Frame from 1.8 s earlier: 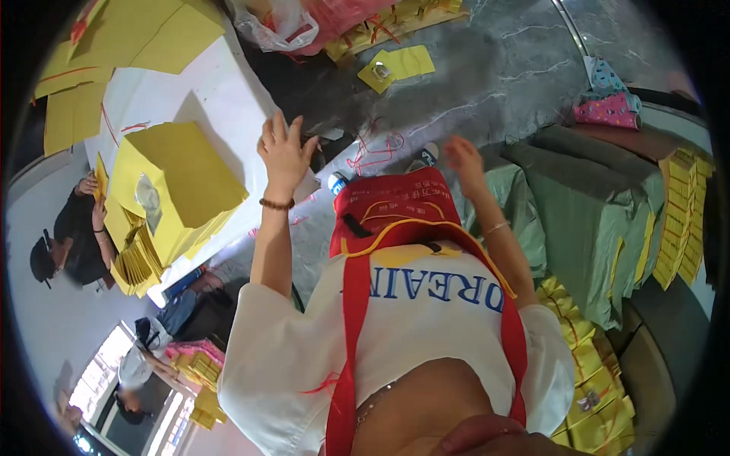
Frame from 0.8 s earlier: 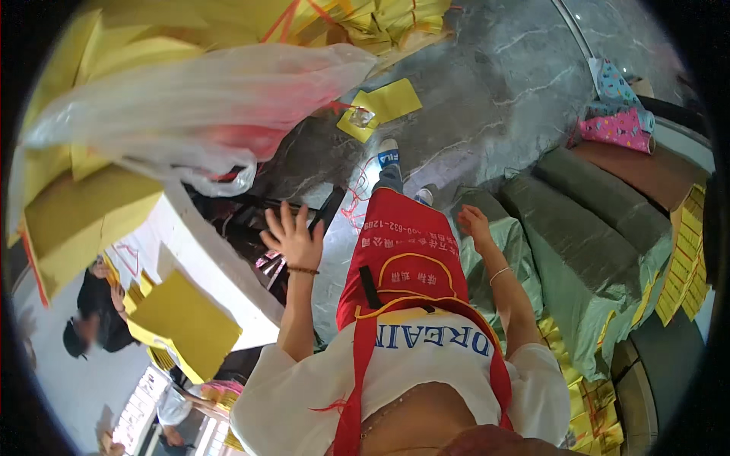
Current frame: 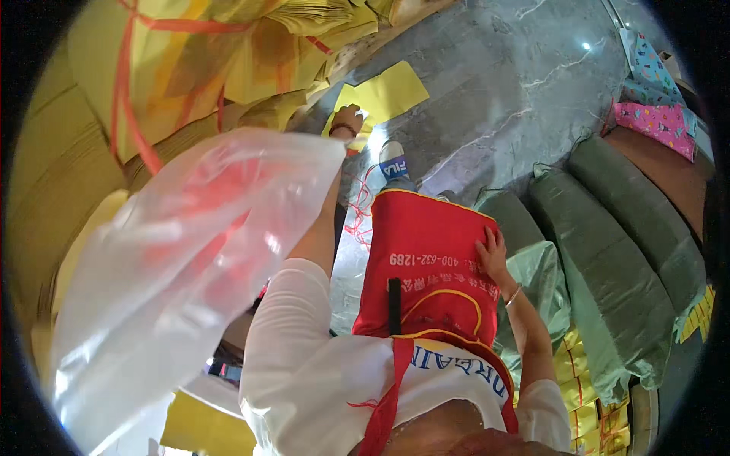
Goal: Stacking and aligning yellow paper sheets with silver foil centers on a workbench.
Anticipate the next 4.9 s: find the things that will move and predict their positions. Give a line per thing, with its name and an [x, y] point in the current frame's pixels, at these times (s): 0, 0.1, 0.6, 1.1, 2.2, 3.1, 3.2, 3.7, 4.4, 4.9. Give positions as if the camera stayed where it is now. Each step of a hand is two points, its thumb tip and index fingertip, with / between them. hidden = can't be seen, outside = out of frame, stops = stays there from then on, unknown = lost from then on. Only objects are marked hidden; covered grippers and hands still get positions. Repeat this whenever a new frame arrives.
yellow sheet with silver foil: [346, 120] [346, 120] [346, 120] [346, 120] [469, 149] [500, 342] [488, 352] [400, 420] [319, 455] outside
yellow foil sheets with orange stripe: [394, 91] [394, 91] [396, 88] [398, 103] [482, 142] [569, 304] [570, 337] [424, 446] outside outside
left hand: [361, 114]/[357, 106] [357, 109]/[355, 101] [376, 84]/[370, 66] [386, 97]/[379, 93] [476, 189]/[475, 185] [457, 388]/[459, 364] [449, 392]/[444, 374] [377, 438]/[371, 431] outside outside
right hand: [476, 243]/[487, 227] [470, 237]/[483, 218] [449, 202]/[465, 177] [456, 186]/[468, 162] [504, 151]/[487, 136] [558, 295]/[544, 282] [561, 330]/[548, 314] [440, 428]/[422, 415] outside outside

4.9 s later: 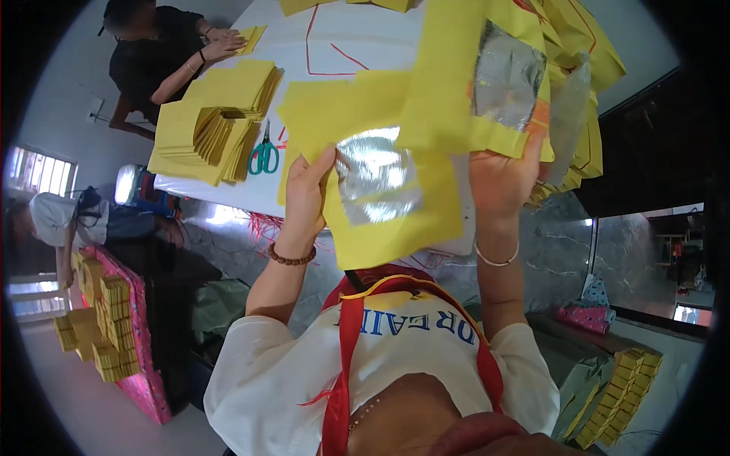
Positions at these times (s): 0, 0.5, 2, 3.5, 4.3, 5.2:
tall stack of yellow foil paper: [371, 100] [371, 100] [371, 100] [371, 100] [396, 141] [397, 139]
yellow sheet with silver foil: [379, 177] [373, 124] [391, 157] hidden hidden hidden
yellow foil sheets with orange stripe: [496, 78] [476, 60] [409, 99] [390, 128] [397, 129] [397, 132]
left hand: [334, 149]/[341, 141] [347, 98]/[338, 81] [355, 93]/[336, 70] [353, 109]/[326, 96] [343, 114]/[356, 116] [356, 92]/[363, 90]
right hand: [544, 127]/[512, 86] [510, 79]/[503, 65] [444, 113]/[440, 102] [429, 167]/[427, 153] [452, 122]/[442, 112] [426, 82]/[426, 82]

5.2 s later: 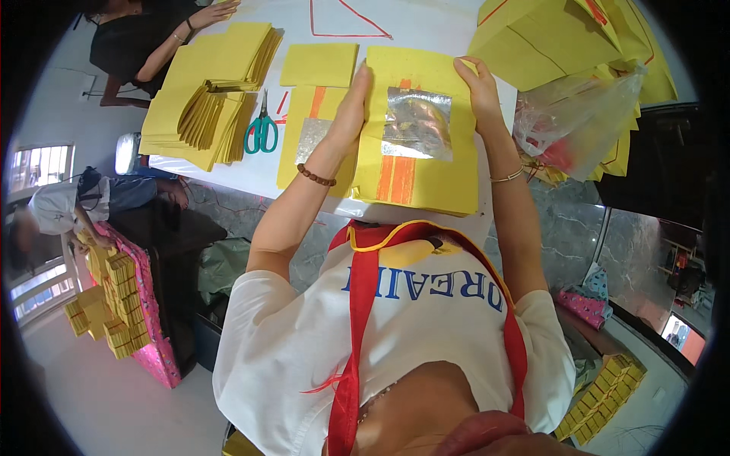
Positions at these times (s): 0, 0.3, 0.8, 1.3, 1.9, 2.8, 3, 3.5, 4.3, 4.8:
left hand: [369, 70]/[379, 64] [391, 90]/[377, 64] [389, 90]/[376, 64] [366, 127]/[359, 97] [381, 192]/[393, 164] [461, 91]/[459, 66] [462, 90]/[461, 63] [476, 81]/[460, 64] [476, 46]/[480, 43] [405, 70]/[400, 41]
right hand: [457, 62]/[456, 60] [449, 61]/[449, 60] [406, 174]/[402, 120] [412, 209]/[395, 170] [419, 181]/[411, 134] [406, 195]/[383, 179] [407, 196]/[381, 179] [399, 208]/[384, 178] [407, 190]/[381, 177] [398, 212]/[387, 170]

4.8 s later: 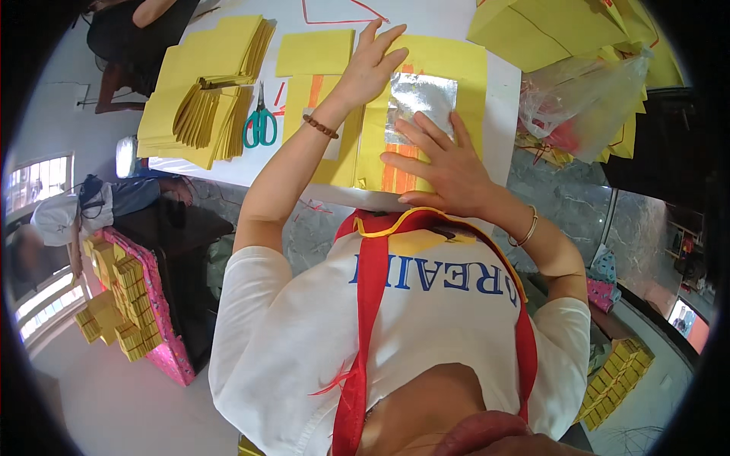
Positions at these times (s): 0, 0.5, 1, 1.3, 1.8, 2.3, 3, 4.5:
tall stack of yellow foil paper: [422, 114] [423, 116] [430, 118] [461, 128] [465, 132] [466, 130] [464, 139] [464, 139]
yellow foil sheets with orange stripe: [422, 109] [422, 109] [432, 112] [465, 123] stops
thin stack of yellow foil paper: [319, 128] [319, 128] [319, 128] [319, 128] [319, 128] [319, 128] [329, 134] [334, 155]
left hand: [404, 53]/[398, 24] [347, 101]/[359, 92] [371, 116]/[378, 113] [397, 120]/[401, 107] [390, 113]/[402, 98] [428, 134]/[411, 92] [319, 146]/[290, 121] [417, 195]/[433, 170]
right hand: [404, 200]/[390, 157] [494, 125]/[481, 107] [489, 134]/[474, 123] [502, 160]/[496, 139] [558, 152]/[533, 121] [493, 160]/[496, 124] [485, 179]/[483, 131] [539, 150]/[516, 121]

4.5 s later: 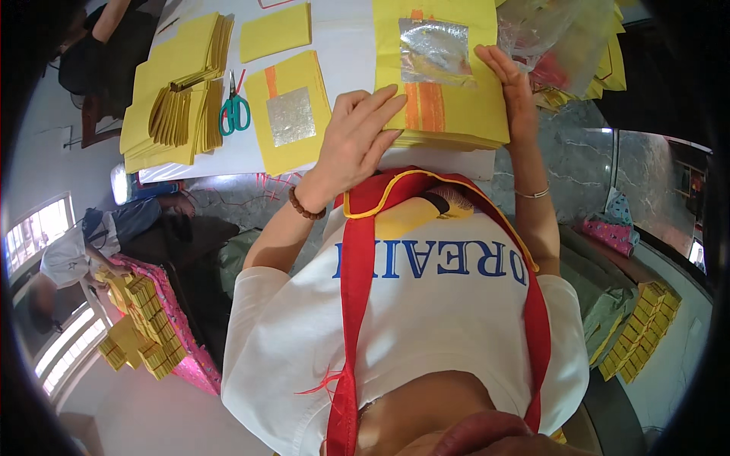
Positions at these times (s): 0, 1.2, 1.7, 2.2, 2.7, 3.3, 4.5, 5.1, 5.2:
left hand: [395, 138]/[404, 106] [408, 113]/[404, 104] [402, 92]/[396, 87] [399, 91]/[394, 89] [397, 89]/[392, 90] [396, 90]/[394, 91] [408, 129]/[442, 96] [403, 135]/[433, 103] [406, 123]/[427, 104]
right hand: [517, 69]/[487, 46] [510, 98]/[464, 91] [481, 126]/[466, 97] [484, 140]/[467, 92] [492, 139]/[468, 87] [482, 124]/[467, 89] [486, 86]/[472, 64] [485, 87]/[469, 67] [486, 87]/[470, 70]

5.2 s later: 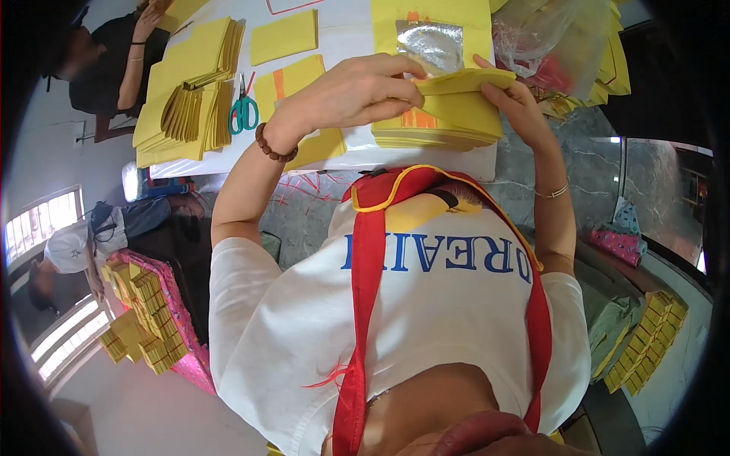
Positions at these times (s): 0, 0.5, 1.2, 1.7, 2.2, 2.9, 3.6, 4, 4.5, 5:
yellow foil sheets with orange stripe: [430, 49] [431, 46] [440, 94] hidden hidden hidden hidden hidden hidden hidden
batch of yellow foil sheets: [433, 60] [436, 60] [440, 99] [443, 98] [441, 107] [445, 83] [442, 88] [442, 89] stops
left hand: [403, 118]/[423, 99] [408, 100]/[412, 57] [393, 126]/[422, 113] [400, 128]/[409, 115] [398, 137]/[421, 122] [403, 98]/[399, 102] [390, 88]/[392, 57] [390, 88]/[394, 59] [395, 82]/[393, 58] [461, 120]/[466, 69]
right hand: [483, 84]/[469, 69] [483, 91]/[470, 69] [482, 152]/[468, 127] [479, 152]/[473, 126] [479, 159]/[463, 129] [492, 108]/[494, 75] [483, 117]/[475, 99] [482, 113]/[477, 96] [479, 110]/[471, 97] [477, 111]/[469, 98]

